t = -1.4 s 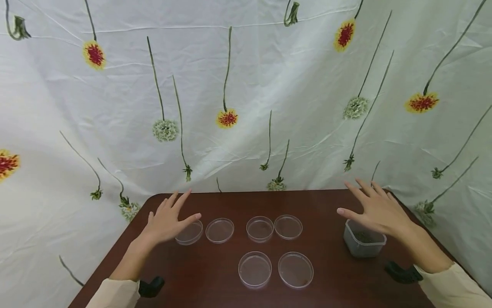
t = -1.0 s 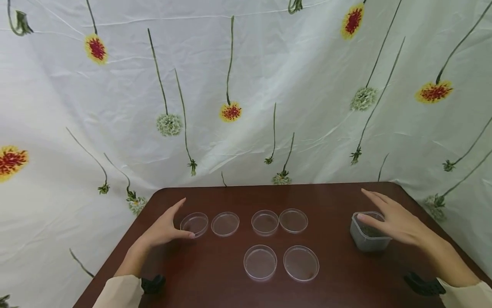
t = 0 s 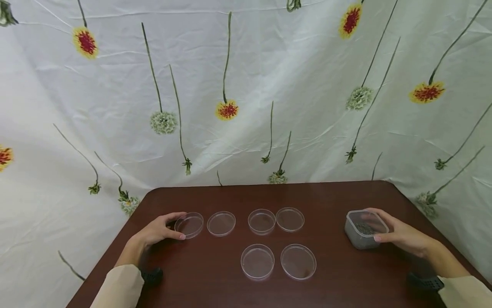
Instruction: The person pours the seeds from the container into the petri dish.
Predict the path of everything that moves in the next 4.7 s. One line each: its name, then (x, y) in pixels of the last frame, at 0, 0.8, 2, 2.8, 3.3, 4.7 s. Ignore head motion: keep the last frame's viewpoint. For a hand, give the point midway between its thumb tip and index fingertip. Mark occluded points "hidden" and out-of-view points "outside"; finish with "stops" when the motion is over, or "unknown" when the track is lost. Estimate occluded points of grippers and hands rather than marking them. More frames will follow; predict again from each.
clear square plastic seed container: (365, 229) (354, 209) (298, 187) (277, 185) (258, 186) (210, 196)
right hand: (357, 221) (344, 200) (289, 180) (268, 179) (248, 180) (201, 192)

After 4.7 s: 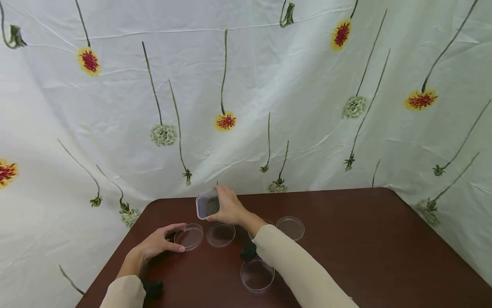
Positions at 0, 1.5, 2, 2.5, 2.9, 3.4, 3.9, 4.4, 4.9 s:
clear square plastic seed container: (209, 205) (196, 215) (194, 216) (193, 217) (192, 217) (192, 217) (192, 217) stops
right hand: (200, 202) (186, 214) (185, 215) (183, 216) (183, 216) (183, 216) (183, 216) (183, 216) (185, 213)

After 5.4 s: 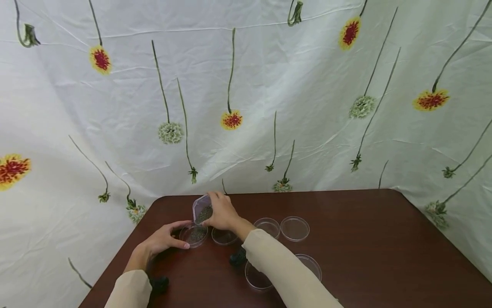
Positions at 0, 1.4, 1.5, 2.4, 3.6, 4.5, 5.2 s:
clear square plastic seed container: (204, 210) (208, 203) (212, 201) (244, 189) (273, 189) (299, 192) (319, 196)
right hand: (194, 206) (202, 192) (206, 191) (236, 180) (265, 179) (290, 183) (311, 188)

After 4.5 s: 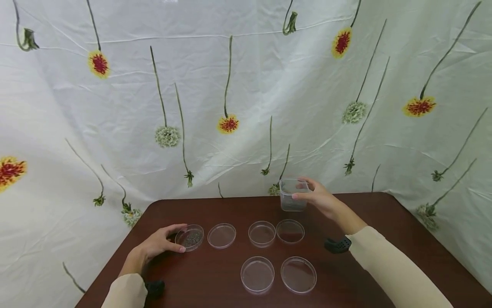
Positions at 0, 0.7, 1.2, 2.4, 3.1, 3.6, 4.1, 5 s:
clear square plastic seed container: (294, 194) (314, 199) (324, 202) (348, 225) stops
right hand: (286, 186) (306, 191) (317, 194) (341, 220) (342, 217) (340, 204) (334, 192) (306, 184)

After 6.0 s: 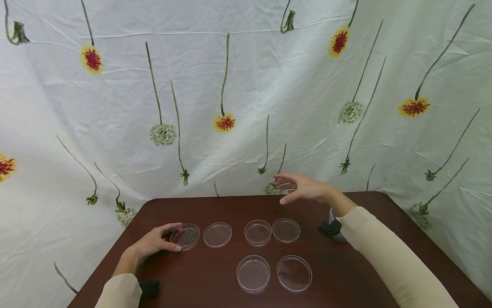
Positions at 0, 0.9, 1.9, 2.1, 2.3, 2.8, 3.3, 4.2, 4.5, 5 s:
clear round petri dish lid: (218, 234) (218, 234) (218, 234) (218, 234) (217, 234) (214, 235) (212, 229) (193, 227) (189, 229) (185, 232)
right hand: (266, 188) (235, 196) (210, 221) (209, 227) (211, 233) (207, 235) (202, 228) (182, 225) (178, 230) (177, 232)

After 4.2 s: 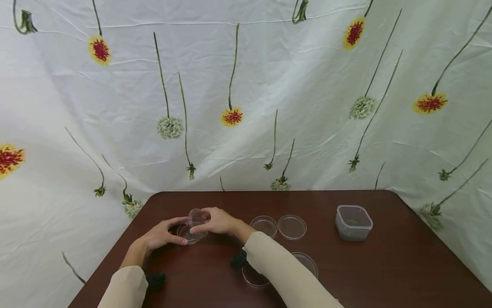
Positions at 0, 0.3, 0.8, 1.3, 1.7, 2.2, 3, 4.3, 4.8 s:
clear round petri dish lid: (198, 222) (195, 223) (191, 226) (191, 227) (190, 228) (191, 228) (194, 231) stops
left hand: (180, 229) (179, 229) (180, 228) (180, 229) (179, 228) (179, 228) (180, 226) (194, 199) (212, 198)
right hand: (188, 219) (184, 224) (183, 226) (187, 229) (186, 229) (187, 227) (199, 215) (241, 188) (264, 184)

